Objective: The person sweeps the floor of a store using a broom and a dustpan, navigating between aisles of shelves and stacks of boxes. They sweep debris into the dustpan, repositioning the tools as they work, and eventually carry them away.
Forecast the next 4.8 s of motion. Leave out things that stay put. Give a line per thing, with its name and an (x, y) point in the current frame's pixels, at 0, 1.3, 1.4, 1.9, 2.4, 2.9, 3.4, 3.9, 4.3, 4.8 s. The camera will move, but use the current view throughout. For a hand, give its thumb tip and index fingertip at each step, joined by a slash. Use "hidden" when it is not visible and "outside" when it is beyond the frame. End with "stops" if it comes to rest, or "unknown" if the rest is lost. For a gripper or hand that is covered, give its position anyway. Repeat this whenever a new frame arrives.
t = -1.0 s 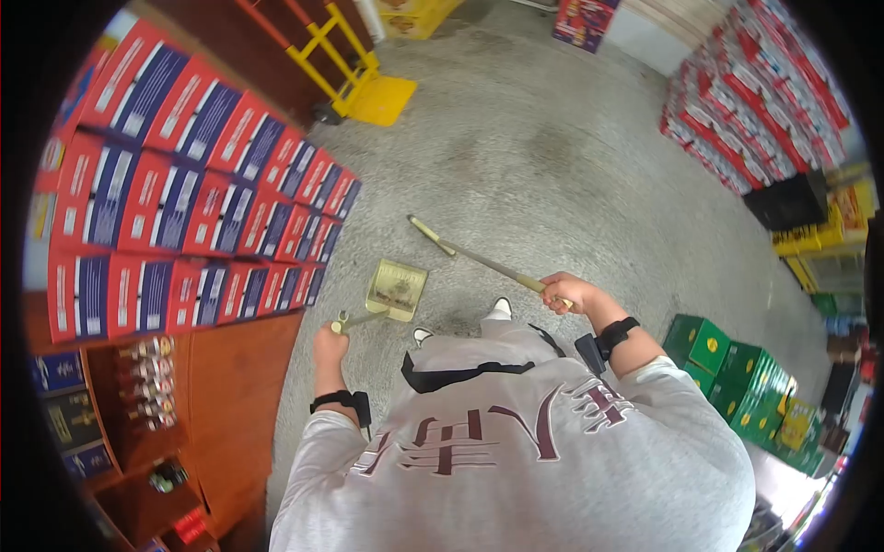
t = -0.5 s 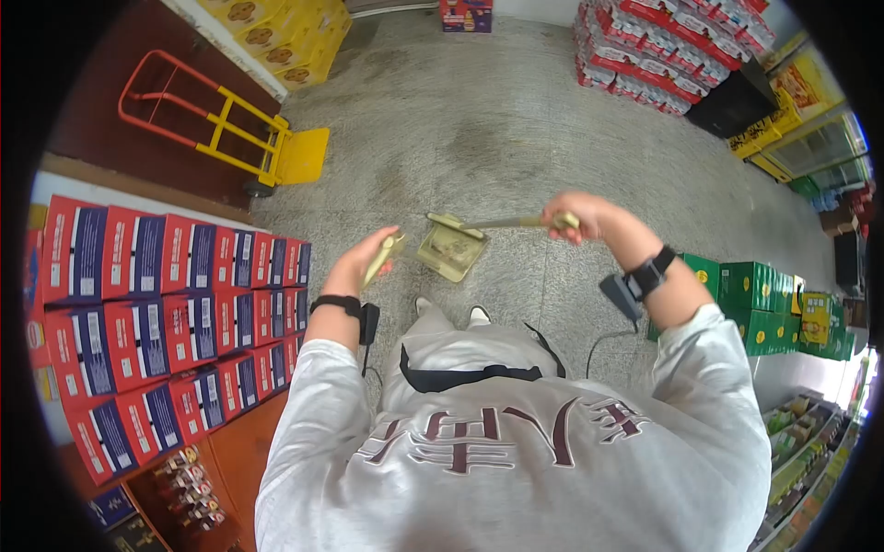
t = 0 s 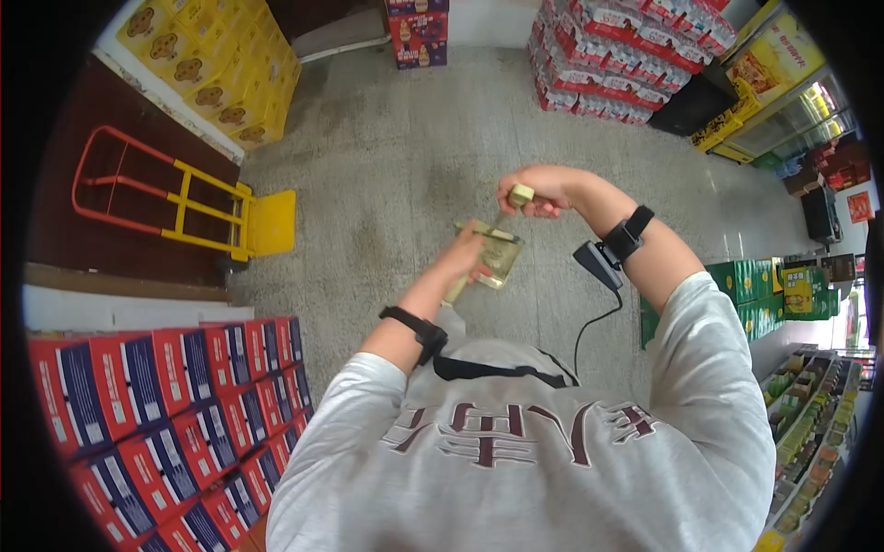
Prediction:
pale green broom: (501, 218) (478, 37) (481, 28) outside outside outside (492, 4) hidden hidden hidden
pale green long-handled dustpan: (493, 261) (494, 29) (498, 24) outside outside (506, 2) (504, 18) (514, 16) hidden hidden
left hand: (484, 238)/(473, 224) (479, 36)/(472, 34) (482, 25)/(474, 25) outside outside outside outside (506, 37)/(513, 42) (522, 100)/(522, 101) (565, 227)/(565, 225)
right hand: (498, 193)/(516, 210) (558, 72)/(554, 80) (577, 86)/(573, 94) (576, 125)/(573, 132) (557, 72)/(555, 78) (548, 81)/(545, 87) (542, 80)/(538, 87) (474, 165)/(469, 163) (435, 228)/(434, 222) (406, 300)/(406, 293)

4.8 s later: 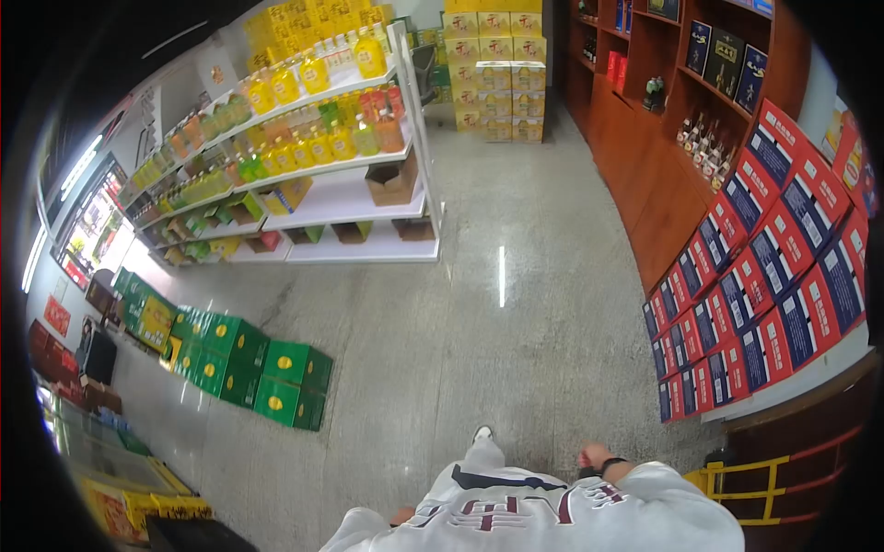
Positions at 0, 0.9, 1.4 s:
left hand: (419, 504)/(416, 505) (462, 253)/(463, 256) (453, 207)/(451, 211)
right hand: (579, 451)/(579, 457) (570, 244)/(573, 249) (561, 200)/(561, 202)

